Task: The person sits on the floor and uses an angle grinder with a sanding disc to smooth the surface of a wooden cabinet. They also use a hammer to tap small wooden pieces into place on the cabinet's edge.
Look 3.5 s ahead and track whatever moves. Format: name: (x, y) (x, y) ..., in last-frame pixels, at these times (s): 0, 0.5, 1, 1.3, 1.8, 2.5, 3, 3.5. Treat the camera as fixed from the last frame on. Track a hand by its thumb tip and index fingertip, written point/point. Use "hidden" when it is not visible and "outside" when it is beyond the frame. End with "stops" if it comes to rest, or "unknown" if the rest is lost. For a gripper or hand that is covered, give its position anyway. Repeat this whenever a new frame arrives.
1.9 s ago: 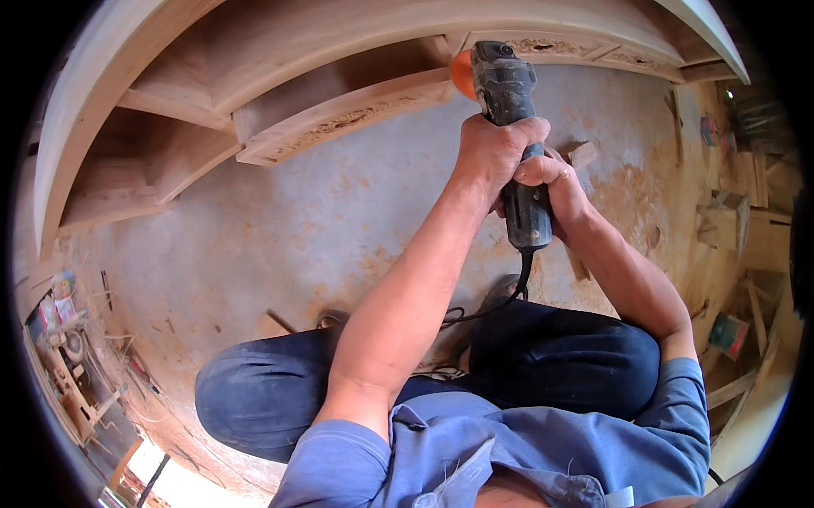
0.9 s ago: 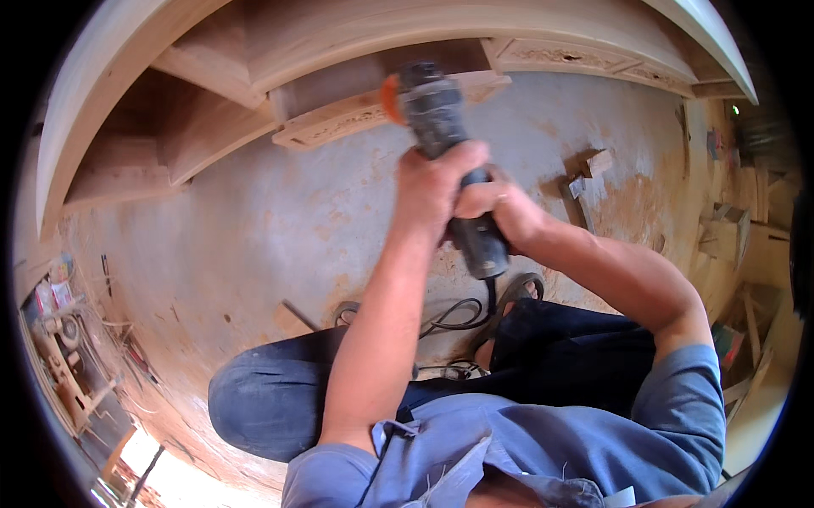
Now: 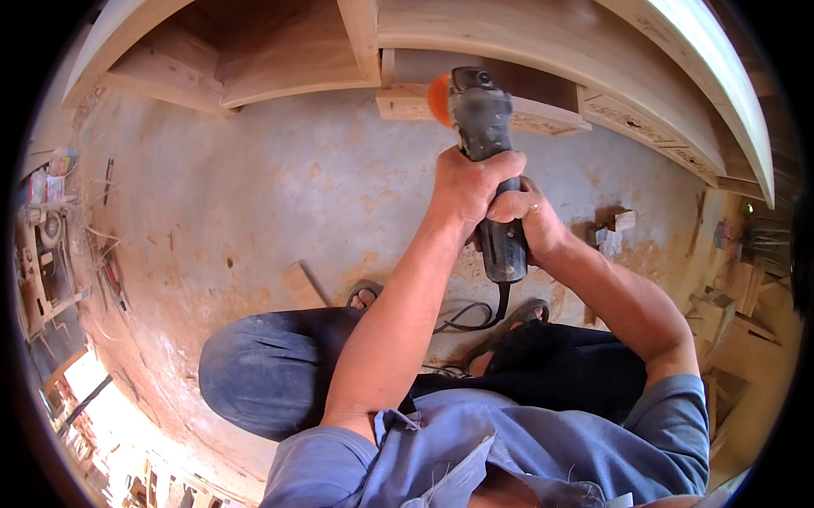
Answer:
angle grinder with sanding disc: (490, 159) (443, 152) (493, 157) (532, 165) (624, 197) (651, 236) (593, 250) (570, 246)
carved wooden drawer: (511, 114) (511, 114) (511, 114) (511, 114) (511, 114) (511, 114) (511, 114) (518, 80)
left hand: (512, 158)/(507, 164) (467, 144)/(469, 155) (511, 157)/(507, 162) (547, 166)/(542, 173) (634, 201)/(626, 202) (627, 197)/(642, 230) (492, 154)/(491, 148) (461, 61)/(451, 58)
right hand: (494, 210)/(473, 192) (455, 204)/(438, 184) (491, 212)/(476, 188) (525, 218)/(506, 194) (617, 231)/(591, 218) (642, 267)/(617, 244) (569, 284)/(559, 268) (546, 280)/(557, 253)

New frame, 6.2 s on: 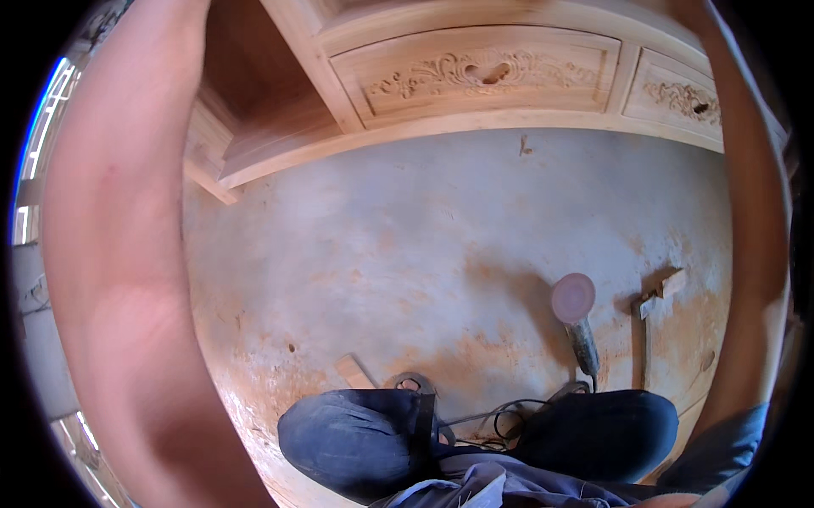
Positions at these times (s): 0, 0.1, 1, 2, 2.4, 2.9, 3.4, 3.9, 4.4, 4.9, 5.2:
left hand: outside outside outside outside outside outside outside outside (216, 80)/(203, 34) (489, 196)/(526, 156) (509, 143)/(540, 93)

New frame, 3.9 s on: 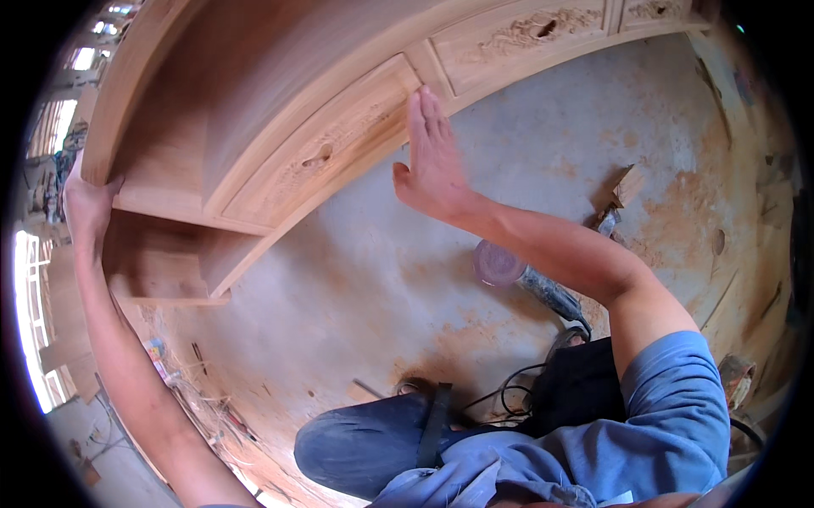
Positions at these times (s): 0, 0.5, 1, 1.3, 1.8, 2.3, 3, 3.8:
wooden-handled hammer: (607, 226) (607, 226) (607, 226) (607, 226) (607, 226) (607, 226) (574, 276) (454, 261)
small wooden block: (627, 187) (627, 187) (627, 187) (627, 187) (632, 188) (536, 193) (476, 198) (489, 195)
left hand: (112, 173)/(99, 138) (163, 259)/(138, 236) (357, 238)/(349, 208) (377, 170)/(371, 122) (374, 183)/(369, 131) (517, 212)/(508, 167) (474, 195)/(483, 195) (484, 180)/(492, 182)
right hand: (407, 154)/(420, 92) (409, 153)/(431, 122) (586, 178)/(594, 157) (613, 243)/(620, 233) (604, 172)/(610, 173) (559, 184)/(551, 172) (589, 252)/(588, 253) (442, 246)/(449, 249)

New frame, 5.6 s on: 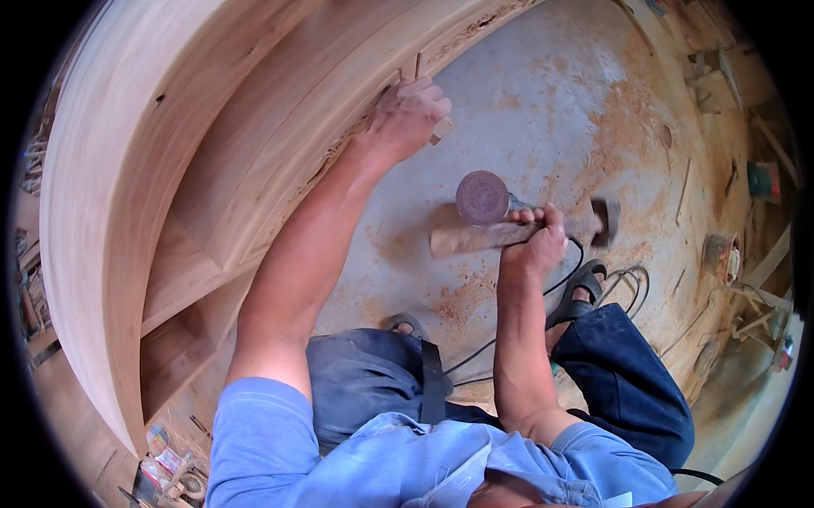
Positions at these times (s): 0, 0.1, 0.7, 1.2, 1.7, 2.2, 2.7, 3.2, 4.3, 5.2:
wooden-handled hammer: (534, 230) (439, 226) (415, 210) (582, 196) (581, 196) (581, 196) (581, 196) (581, 196) (592, 182) (536, 109)
small wooden block: (436, 126) (444, 126) (438, 125) (465, 157) (444, 144) (444, 144) (444, 144) (444, 144) (442, 144) (296, 284)
left hand: (431, 114)/(433, 116) (437, 114)/(439, 116) (434, 115)/(438, 117) (462, 154)/(465, 144) (390, 129)/(400, 93) (365, 197)/(375, 179) (270, 242)/(247, 249) (278, 242)/(260, 242) (437, 155)/(435, 135) (304, 286)/(304, 277)
right hand: (532, 202)/(527, 211) (447, 204)/(441, 211) (421, 204)/(418, 212) (570, 184)/(573, 185) (534, 180)/(544, 166) (466, 131)/(469, 122) (415, 82)/(417, 81) (426, 75)/(433, 82) (584, 191)/(586, 187) (519, 116)/(520, 103)

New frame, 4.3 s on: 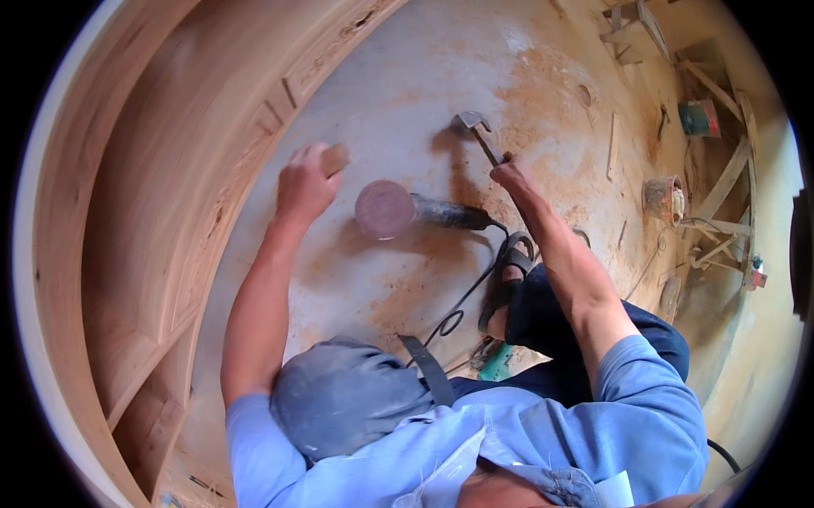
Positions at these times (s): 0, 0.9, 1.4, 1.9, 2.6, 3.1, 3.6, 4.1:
wooden-handled hammer: (499, 163) (385, 117) (320, 343) (270, 369) (231, 347) (258, 385) (276, 368) (293, 375)
small wooden block: (331, 160) (223, 337) (201, 315) (203, 315) (202, 324) (202, 324) (201, 322) (201, 331)
left hand: (329, 171)/(324, 151) (233, 334)/(231, 324) (224, 303)/(207, 310) (197, 292)/(205, 291) (197, 295)/(204, 300) (197, 294)/(203, 295) (197, 292)/(201, 292) (195, 296)/(196, 300)
right hand: (497, 169)/(499, 164) (399, 114)/(398, 101) (373, 264)/(364, 243) (331, 261)/(315, 261) (279, 269)/(270, 274) (317, 294)/(310, 299) (323, 289)/(320, 291) (348, 300)/(342, 305)

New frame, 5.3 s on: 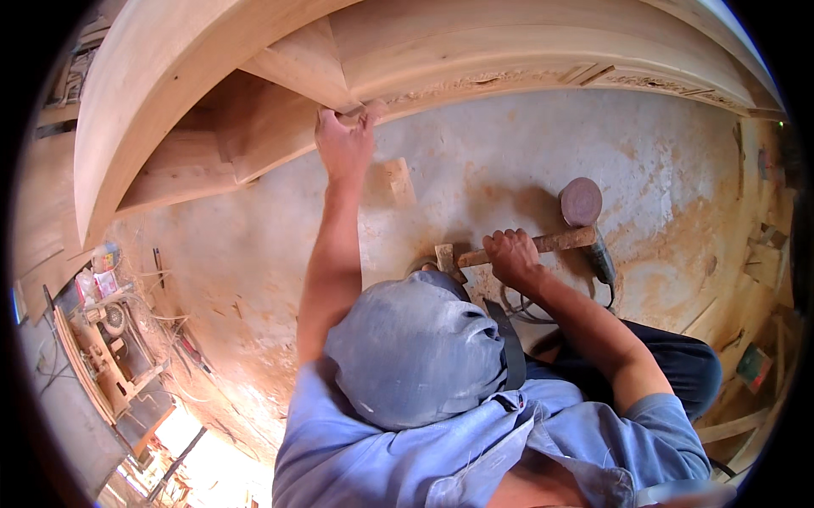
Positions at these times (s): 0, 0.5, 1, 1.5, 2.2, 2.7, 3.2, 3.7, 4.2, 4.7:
wooden-handled hammer: (511, 250) (510, 258) (564, 197) (616, 222) (577, 203) (568, 175) (615, 238) (630, 265) (625, 245) (638, 259)
small wooden block: (398, 182) (402, 185) (485, 144) (586, 86) (599, 118) (598, 123) (589, 121) (591, 119) (594, 141) (537, 197)
left hand: (377, 106)/(349, 108) (388, 154)/(360, 146) (475, 128)/(477, 109) (579, 124)/(612, 128) (581, 120)/(595, 125) (576, 115)/(590, 120) (570, 111)/(588, 119) (575, 110)/(591, 118) (577, 140)/(593, 137) (463, 146)/(484, 133)
right hand: (500, 254)/(495, 251) (503, 265)/(497, 258) (537, 213)/(538, 210) (613, 195)/(612, 207) (562, 177)/(561, 186) (549, 148)/(548, 158) (632, 229)/(624, 232) (640, 253)/(633, 255) (618, 215)/(620, 227) (599, 153)/(599, 141)

